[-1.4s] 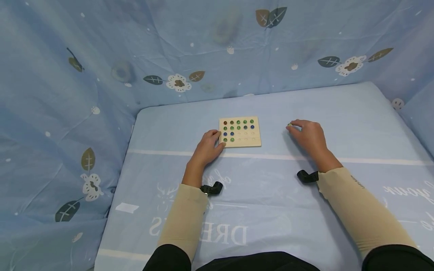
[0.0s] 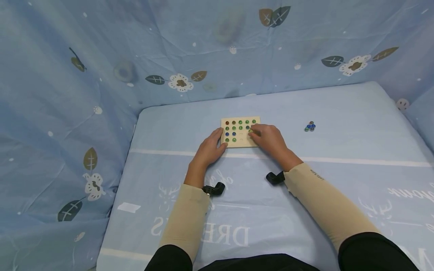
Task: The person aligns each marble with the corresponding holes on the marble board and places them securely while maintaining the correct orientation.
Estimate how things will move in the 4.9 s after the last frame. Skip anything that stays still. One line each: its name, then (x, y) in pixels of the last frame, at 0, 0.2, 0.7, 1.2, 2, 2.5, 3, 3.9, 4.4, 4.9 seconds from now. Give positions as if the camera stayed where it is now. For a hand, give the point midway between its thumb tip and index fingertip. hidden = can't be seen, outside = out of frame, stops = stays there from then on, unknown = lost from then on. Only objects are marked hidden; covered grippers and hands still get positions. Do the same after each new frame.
yellow-green glass marble: (250, 131) (248, 132) (243, 132) stops
right hand: (247, 132) (245, 132) (240, 132) (238, 133) (239, 133) (243, 132) (254, 128) (297, 121) (308, 124) (307, 125)

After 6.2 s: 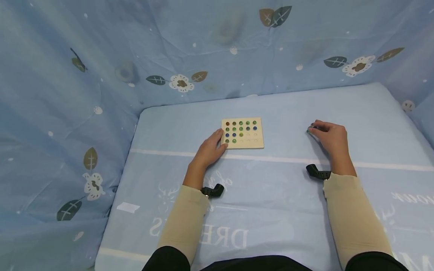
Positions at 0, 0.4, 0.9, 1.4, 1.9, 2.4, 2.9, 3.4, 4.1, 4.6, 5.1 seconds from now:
green glass marble: (308, 131) (308, 131) (308, 131) (308, 131) (308, 129) (307, 125) (294, 121) (268, 120) (245, 132) (241, 139) (241, 140)
right hand: (310, 125) (308, 129) (306, 131) (307, 131) (307, 129) (307, 124) (292, 122) (265, 121) (243, 132) (238, 139) (238, 141)

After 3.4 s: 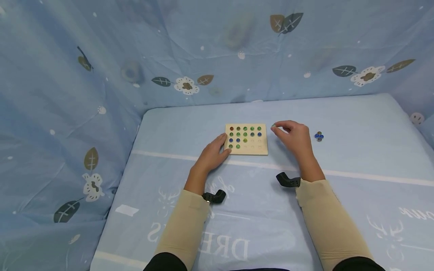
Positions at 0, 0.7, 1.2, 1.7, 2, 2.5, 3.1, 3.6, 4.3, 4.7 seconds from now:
green glass marble: (274, 126) (250, 137) (245, 144) stops
right hand: (272, 127) (248, 137) (243, 145) (242, 146) (242, 146) (246, 143) (296, 123) (322, 128) (315, 130) (312, 132)

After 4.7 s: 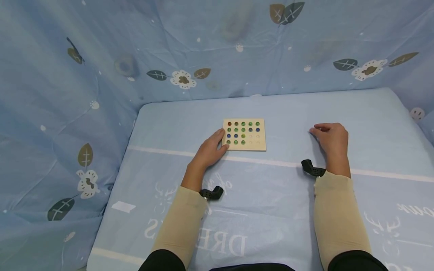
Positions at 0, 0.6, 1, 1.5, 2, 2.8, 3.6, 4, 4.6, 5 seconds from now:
blue glass marble: (311, 132) (310, 132) hidden hidden hidden (255, 132) (251, 135) stops
right hand: (312, 127) (311, 130) (310, 129) (309, 122) (287, 120) (254, 131) (248, 136) (248, 136) (254, 131) (269, 124)

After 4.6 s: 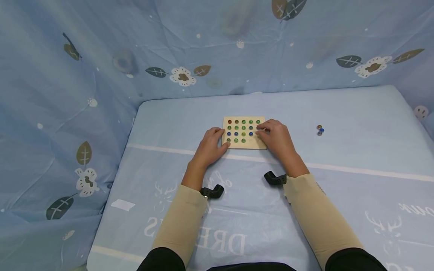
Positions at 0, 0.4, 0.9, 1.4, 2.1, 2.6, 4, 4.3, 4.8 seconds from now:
amber glass marble: (319, 127) (319, 127) hidden hidden (318, 125) hidden (250, 139) stops
right hand: (255, 130) (270, 122) (308, 114) (320, 118) (317, 123) (315, 120) (247, 141) (271, 128) (318, 122)

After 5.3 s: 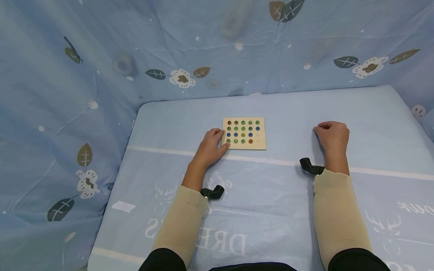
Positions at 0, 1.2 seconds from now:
right hand: (316, 126) (254, 134)

